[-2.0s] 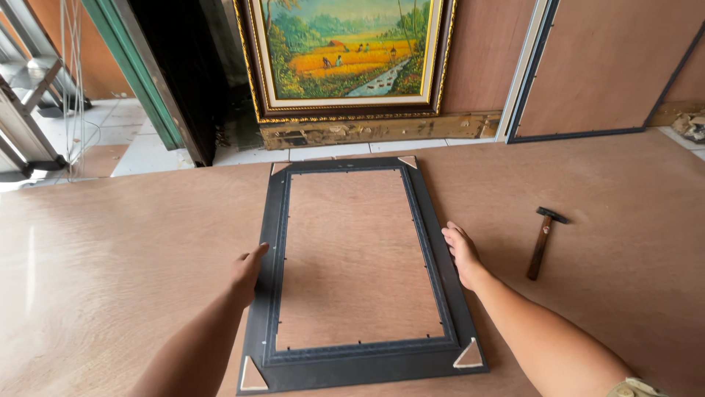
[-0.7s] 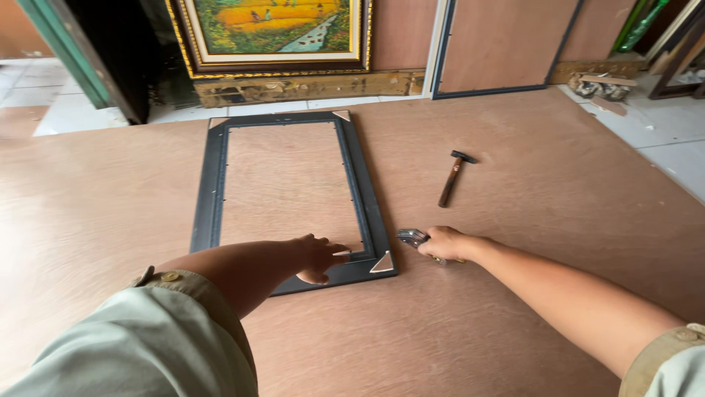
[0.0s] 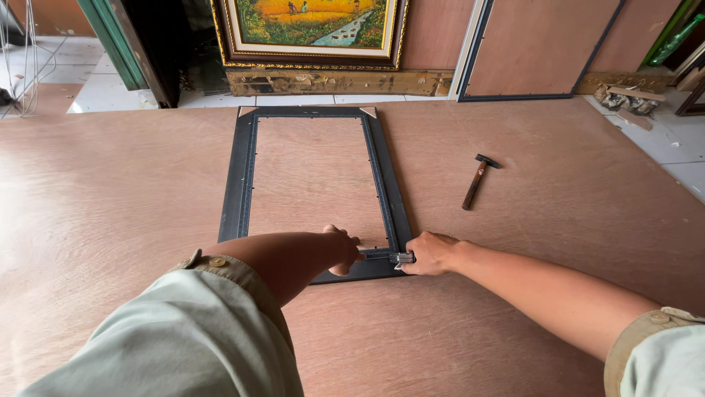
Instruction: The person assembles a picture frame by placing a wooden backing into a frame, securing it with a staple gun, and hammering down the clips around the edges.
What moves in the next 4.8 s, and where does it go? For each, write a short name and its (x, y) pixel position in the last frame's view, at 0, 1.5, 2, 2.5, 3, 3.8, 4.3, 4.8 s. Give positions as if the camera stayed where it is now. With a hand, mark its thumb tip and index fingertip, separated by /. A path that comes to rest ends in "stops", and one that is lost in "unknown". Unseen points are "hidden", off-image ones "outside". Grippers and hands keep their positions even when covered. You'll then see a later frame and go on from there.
silver staple gun with yellow handle: (410, 259) (413, 248) (297, 264) (244, 272) (242, 271) (242, 273) (239, 270) (235, 275)
left hand: (347, 276)/(364, 263) (311, 282)/(332, 267) (242, 289)/(264, 271) (230, 291)/(258, 272) (230, 285)/(259, 274) stops
right hand: (400, 277)/(410, 267) (412, 268)/(417, 268) (299, 285)/(312, 266) (264, 287)/(281, 274) (270, 287)/(287, 273) (272, 285)/(291, 275) stops

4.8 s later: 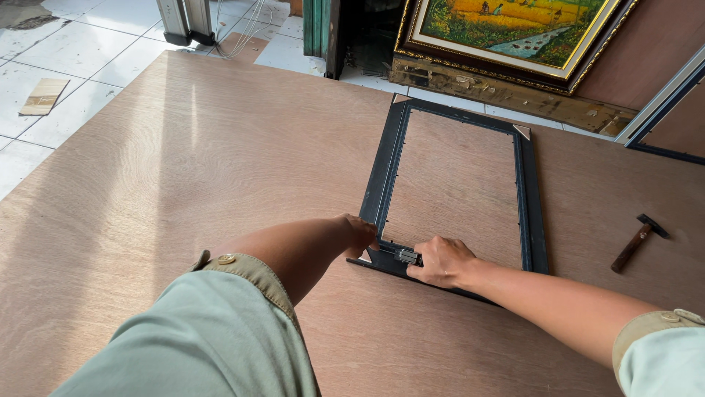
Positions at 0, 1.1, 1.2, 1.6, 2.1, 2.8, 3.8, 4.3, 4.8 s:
black picture frame: (455, 184) (456, 187) (456, 187) (451, 190) (441, 188) (441, 188) (466, 192) (469, 193) (474, 193)
wooden-handled hammer: (634, 243) (634, 243) (634, 243) (634, 243) (634, 243) (650, 243) (578, 303) (560, 297) (556, 296)
silver staple gun with yellow handle: (412, 258) (410, 259) (411, 261) (436, 260) (663, 335) (688, 376) stops
left hand: (360, 254)/(382, 256) (362, 252)/(381, 257) (362, 252)/(381, 257) (369, 248)/(377, 255) (469, 278)/(487, 273) (561, 268)/(575, 255) (520, 302)/(530, 274) stops
right hand: (405, 273)/(422, 272) (406, 274)/(421, 269) (407, 276)/(421, 268) (430, 276)/(441, 275) (640, 348)/(660, 350) (623, 262)/(613, 260) (579, 326)/(588, 309) (561, 327)/(573, 296) (557, 327)/(564, 295)

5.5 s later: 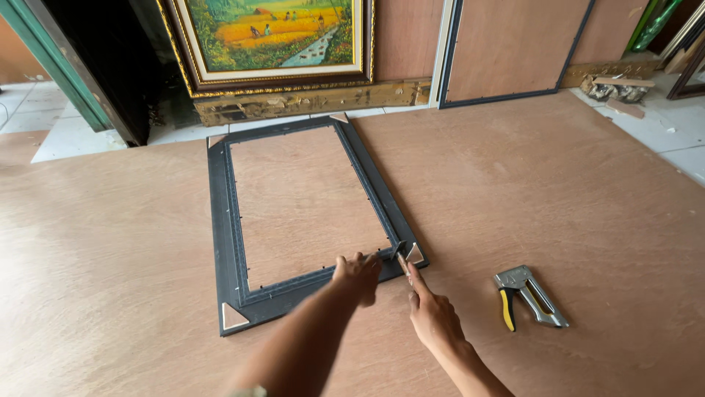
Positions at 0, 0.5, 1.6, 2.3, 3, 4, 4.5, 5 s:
black picture frame: (307, 208) (291, 207) (277, 207) (279, 206) (281, 205) (305, 191) (283, 215) (263, 210)
wooden-handled hammer: (409, 271) (328, 247) (284, 314) (279, 309) (277, 313) (384, 280) (443, 257) (423, 220)
left hand: (371, 300)/(382, 267) (257, 274)/(264, 247) (246, 300)/(220, 247) (247, 299)/(221, 246) (246, 300)/(223, 244) (267, 210)/(276, 235) (286, 274)/(289, 282) (306, 274)/(310, 288)
right hand: (416, 301)/(413, 268) (308, 256)/(323, 256) (286, 344)/(281, 307) (281, 335)/(277, 299) (277, 338)/(276, 303) (369, 256)/(376, 273) (411, 255)/(432, 271) (406, 225)/(416, 232)

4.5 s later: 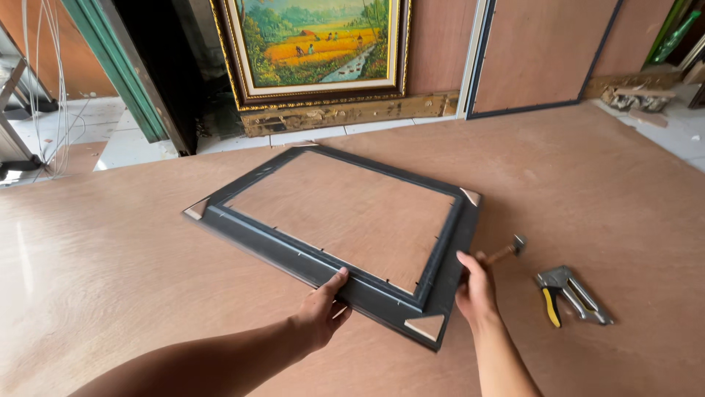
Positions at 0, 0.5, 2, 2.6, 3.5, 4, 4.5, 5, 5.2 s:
black picture frame: (344, 221) (324, 216) (346, 211) (346, 211) (346, 207) (343, 207) stops
wooden-handled hammer: (489, 261) (467, 227) (466, 266) (460, 266) (378, 278) (374, 278) (373, 273) (369, 269) (334, 274)
left hand: (346, 276)/(345, 284) (359, 277)/(360, 292) (428, 289)/(424, 257) (426, 292)/(424, 257) (351, 295)/(353, 263) (351, 295)/(352, 263) (351, 295)/(351, 264) (340, 297)/(342, 260) (297, 291)/(298, 259)
right hand: (459, 260)/(480, 275) (452, 231)/(462, 238) (463, 284)/(467, 257) (460, 279)/(457, 256) (379, 299)/(378, 271) (377, 296)/(373, 269) (376, 287)/(371, 262) (371, 288)/(371, 262) (337, 294)/(333, 266)

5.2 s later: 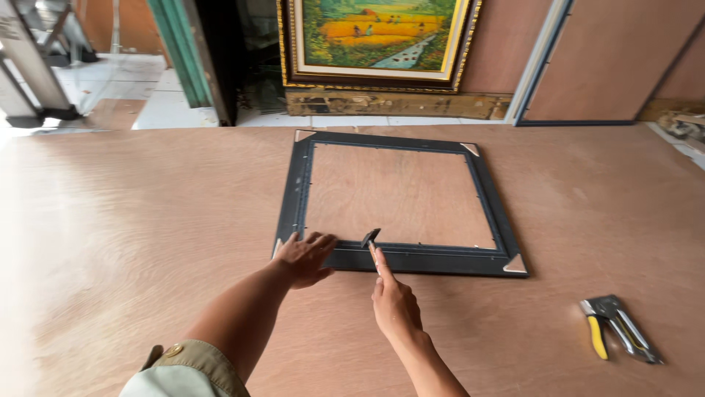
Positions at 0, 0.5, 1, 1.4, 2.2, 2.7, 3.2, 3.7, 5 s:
black picture frame: (395, 197) (400, 199) (417, 206) (418, 207) (416, 207) (419, 206) (414, 209) (436, 200) (443, 221)
wooden-handled hammer: (381, 265) (353, 266) (369, 292) (367, 289) (365, 289) (376, 286) (470, 275) (507, 281) (583, 254)
left hand: (336, 276)/(340, 244) (289, 256)/(280, 247) (325, 286)/(345, 273) (322, 291)/(342, 275) (324, 293)/(341, 277) (324, 292)/(343, 275) (316, 257)/(313, 250) (355, 203)/(343, 235) (511, 325)/(507, 316)
right hand: (384, 285)/(380, 256) (357, 289)/(353, 258) (376, 318)/(367, 283) (370, 312)/(363, 277) (371, 311)/(360, 278) (378, 301)/(384, 275) (461, 251)/(470, 270) (481, 255)/(500, 277) (563, 257)/(561, 261)

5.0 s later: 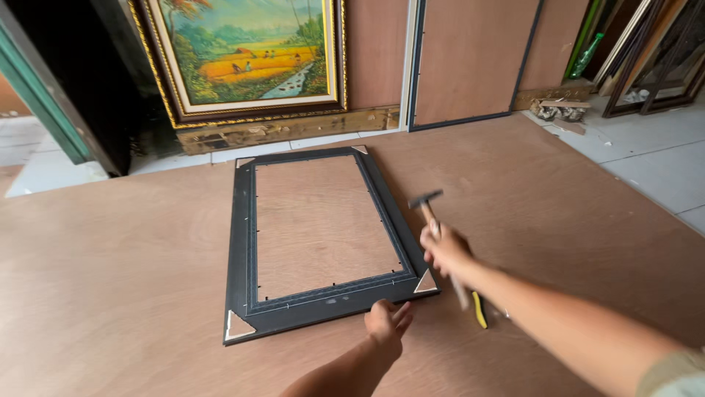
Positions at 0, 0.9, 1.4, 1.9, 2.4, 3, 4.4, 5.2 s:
wooden-handled hammer: (439, 237) (417, 287) (419, 287) (419, 290) (329, 307) (325, 307) (331, 304) (285, 306)
left hand: (393, 316)/(393, 308) (387, 313)/(392, 285) (386, 308)/(390, 289) (383, 310)/(390, 288) (276, 322)/(294, 302) (281, 345)/(295, 316) (283, 349)/(296, 315) (253, 374)/(267, 327)
right hand: (426, 243)/(424, 247) (424, 308)/(410, 279) (426, 309)/(416, 278) (425, 310)/(417, 282) (341, 326)/(322, 297) (337, 327)/(318, 297) (343, 325)/(330, 294) (297, 324)/(278, 298)

